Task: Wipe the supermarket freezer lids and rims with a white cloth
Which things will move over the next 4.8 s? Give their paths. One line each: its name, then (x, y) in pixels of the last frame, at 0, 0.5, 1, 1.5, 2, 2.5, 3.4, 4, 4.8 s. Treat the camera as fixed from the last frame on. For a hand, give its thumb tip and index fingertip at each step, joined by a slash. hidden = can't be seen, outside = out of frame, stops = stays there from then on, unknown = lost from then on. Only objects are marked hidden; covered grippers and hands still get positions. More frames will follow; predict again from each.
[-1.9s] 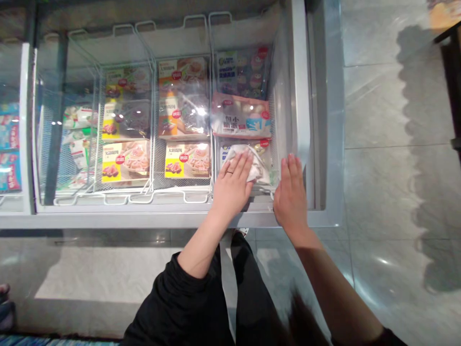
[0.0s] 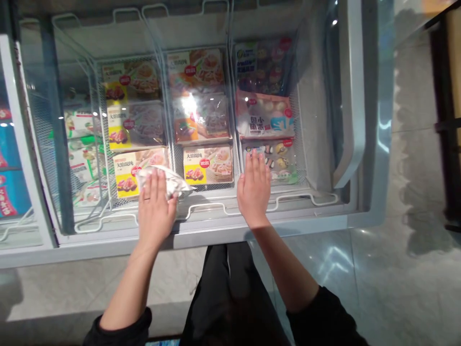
white cloth: (163, 183) (220, 163) (176, 186) (186, 181) (145, 189) (66, 195) (90, 136) (83, 126) (70, 192)
left hand: (177, 193)/(165, 170) (226, 178)/(220, 154) (193, 194)/(176, 174) (191, 194)/(187, 170) (155, 201)/(146, 177) (86, 205)/(71, 184) (101, 147)/(92, 121) (96, 137)/(83, 116) (61, 201)/(59, 175)
right hand: (245, 175)/(248, 149) (246, 176)/(245, 152) (245, 178)/(244, 153) (246, 177)/(246, 152) (176, 180)/(173, 155) (165, 181)/(159, 155) (137, 164)/(118, 136) (144, 128)/(126, 97) (123, 137)/(108, 109)

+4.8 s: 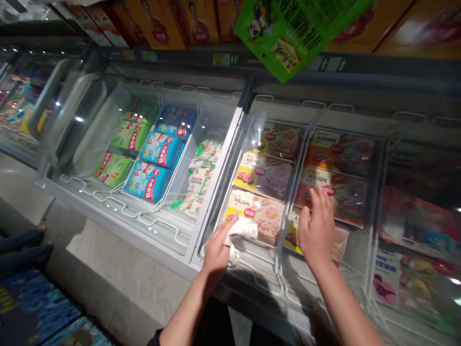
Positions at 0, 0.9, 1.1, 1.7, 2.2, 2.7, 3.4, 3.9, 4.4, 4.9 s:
white cloth: (239, 234) (206, 193) (208, 184) (209, 169) (221, 142) (228, 126) (223, 136) (146, 137) (188, 155) (165, 148)
left hand: (226, 235)/(237, 214) (203, 206)/(213, 189) (206, 197)/(215, 179) (211, 179)/(218, 162) (221, 151)/(227, 135) (230, 135)/(235, 121) (220, 146)/(229, 131) (149, 141)/(150, 129) (182, 166)/(193, 151) (163, 159)/(170, 144)
right hand: (300, 208)/(306, 186) (210, 205)/(216, 187) (209, 204)/(215, 186) (231, 167)/(236, 148) (233, 169)/(236, 149) (232, 168)/(235, 149) (224, 170)/(221, 149) (203, 169)/(205, 149) (207, 171)/(209, 153) (208, 173)/(208, 152)

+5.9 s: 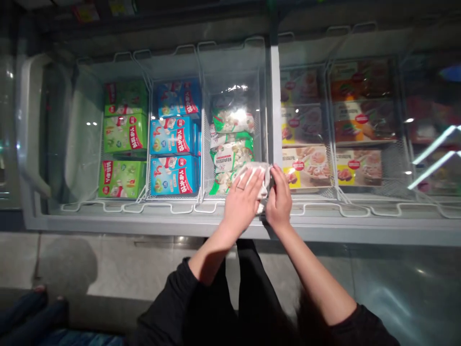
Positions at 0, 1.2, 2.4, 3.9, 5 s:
white cloth: (255, 182) (182, 196) (144, 182) (116, 177) (67, 186)
left hand: (257, 194)/(264, 172) (176, 208)/(170, 184) (104, 196)/(104, 179) (104, 197)/(101, 179) (45, 199)/(21, 182)
right hand: (274, 188)/(270, 166) (186, 211)/(176, 191) (133, 196)/(124, 177) (109, 187)/(96, 167) (55, 205)/(45, 193)

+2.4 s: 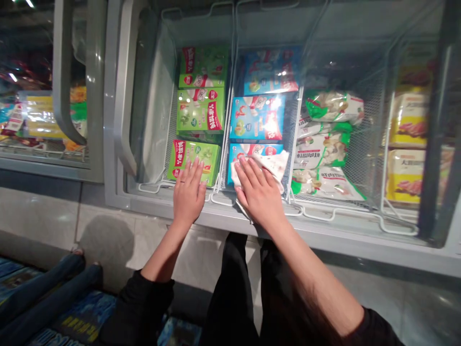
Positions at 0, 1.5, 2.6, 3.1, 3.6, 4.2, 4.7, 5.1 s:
white cloth: (262, 172) (233, 160) (160, 164) (161, 139) (174, 79) (170, 75) (204, 23) (227, 73)
left hand: (203, 181)/(204, 161) (200, 183)/(202, 161) (134, 175)/(119, 153) (138, 174)/(117, 152) (132, 97)/(128, 65) (128, 88)/(125, 54) (127, 90)/(127, 58) (129, 92)/(126, 55)
right hand: (240, 186)/(236, 161) (211, 172)/(209, 145) (144, 183)/(133, 168) (145, 156)/(133, 134) (155, 93)/(151, 74) (151, 90)/(146, 69) (185, 24)/(192, 9) (205, 77)/(215, 55)

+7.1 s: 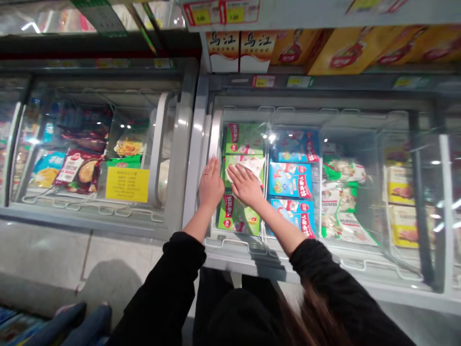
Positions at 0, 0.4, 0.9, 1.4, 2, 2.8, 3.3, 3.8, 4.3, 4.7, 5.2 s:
white cloth: (249, 173) (247, 196) (236, 205) (216, 182) (226, 126) (217, 228) (215, 245) (279, 248) (292, 240) (278, 242) (246, 232)
left hand: (216, 179)/(219, 160) (212, 194)/(216, 177) (191, 234)/(204, 219) (169, 220)/(173, 199) (173, 210)/(179, 190) (169, 238)/(181, 217) (156, 283)/(173, 261) (229, 269)/(234, 245) (224, 263)/(224, 239) (259, 254)/(266, 233) (259, 249)/(259, 231)
right hand: (233, 185)/(228, 170) (232, 195)/(234, 179) (221, 203)/(226, 189) (208, 191)/(209, 170) (215, 133)/(216, 116) (203, 231)/(206, 219) (200, 248)/(207, 230) (265, 254)/(269, 235) (270, 249)/(275, 231) (275, 256)/(277, 235) (321, 261)/(323, 240)

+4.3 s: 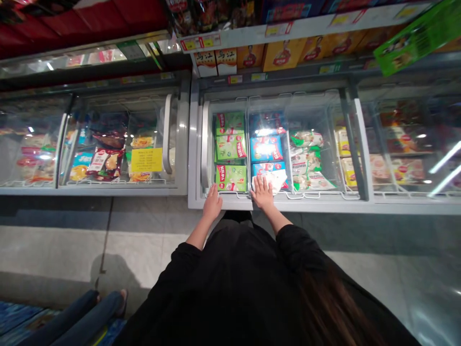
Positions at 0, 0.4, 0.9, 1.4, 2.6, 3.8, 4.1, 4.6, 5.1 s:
white cloth: (267, 183) (255, 181) (233, 180) (301, 180) (331, 183) (330, 185) (351, 182) (343, 119) (338, 161)
left hand: (219, 198)/(218, 184) (242, 189)/(246, 176) (243, 190)/(243, 179) (311, 191)/(308, 177) (344, 192)/(338, 178) (343, 194)/(338, 180) (364, 189)/(361, 175) (352, 126)/(351, 114) (347, 168)/(350, 156)
right hand: (252, 191)/(255, 179) (255, 193)/(255, 179) (286, 192)/(287, 179) (333, 189)/(334, 176) (362, 187)/(353, 170) (380, 186)/(361, 170) (381, 183)/(367, 166) (375, 180)/(370, 160) (373, 176)/(365, 158)

